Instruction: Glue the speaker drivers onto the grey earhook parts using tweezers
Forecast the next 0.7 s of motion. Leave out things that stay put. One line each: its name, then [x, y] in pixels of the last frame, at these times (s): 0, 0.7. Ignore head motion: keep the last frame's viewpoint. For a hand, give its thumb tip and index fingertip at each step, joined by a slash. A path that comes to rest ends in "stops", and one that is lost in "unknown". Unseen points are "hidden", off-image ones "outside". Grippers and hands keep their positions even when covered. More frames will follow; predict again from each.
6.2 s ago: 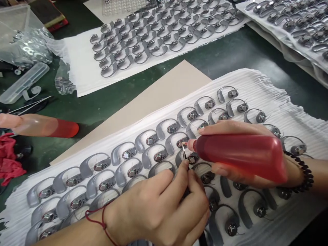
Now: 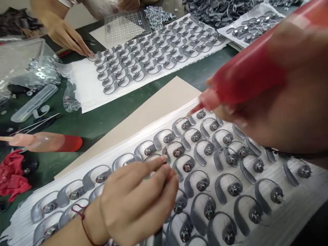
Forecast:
red glue squeeze bottle: [261, 67] [200, 129]
metal tweezers: [162, 205] [171, 172]
left hand: [165, 185]/[177, 184] [175, 178]/[178, 175]
right hand: [240, 58]/[234, 96] [179, 147]/[184, 135]

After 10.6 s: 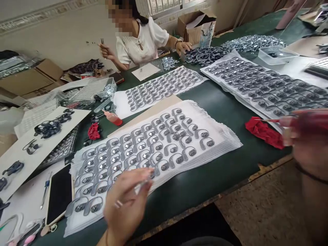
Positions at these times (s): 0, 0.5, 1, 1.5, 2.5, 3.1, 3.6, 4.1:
red glue squeeze bottle: hidden [198, 127] [195, 153] [192, 155] [190, 153] [195, 155] [194, 153] [194, 156]
metal tweezers: [133, 191] [184, 179] [186, 178] [187, 179] [187, 178] [186, 178] [160, 177] [151, 163]
left hand: [147, 183]/[147, 178] [187, 191]/[191, 190] [189, 193]/[193, 190] [191, 197]/[193, 189] [190, 193]/[193, 187] [186, 190]/[189, 189] [172, 170]/[172, 163] [170, 158]/[168, 160]

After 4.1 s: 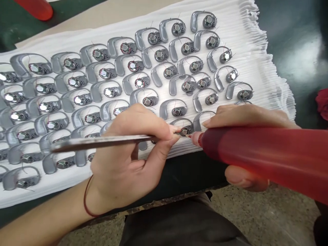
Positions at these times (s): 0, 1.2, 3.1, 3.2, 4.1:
red glue squeeze bottle: [269, 156] [269, 154] hidden hidden [236, 102]
metal tweezers: [118, 140] [110, 141] [181, 173] [185, 161] [182, 136]
left hand: [171, 131]/[168, 136] [169, 134]/[168, 137] [183, 164]/[197, 172] [188, 164]/[196, 170] [192, 162]/[195, 162]

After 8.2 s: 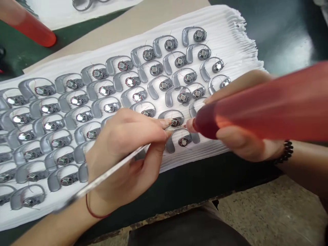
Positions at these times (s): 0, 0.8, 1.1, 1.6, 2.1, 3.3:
metal tweezers: [117, 167] [155, 106] [169, 98] [157, 107] [161, 105] hidden
left hand: [162, 137]/[166, 136] [163, 103]/[168, 91] [178, 103]/[174, 94] [163, 108]/[160, 98] [169, 107]/[162, 98] unknown

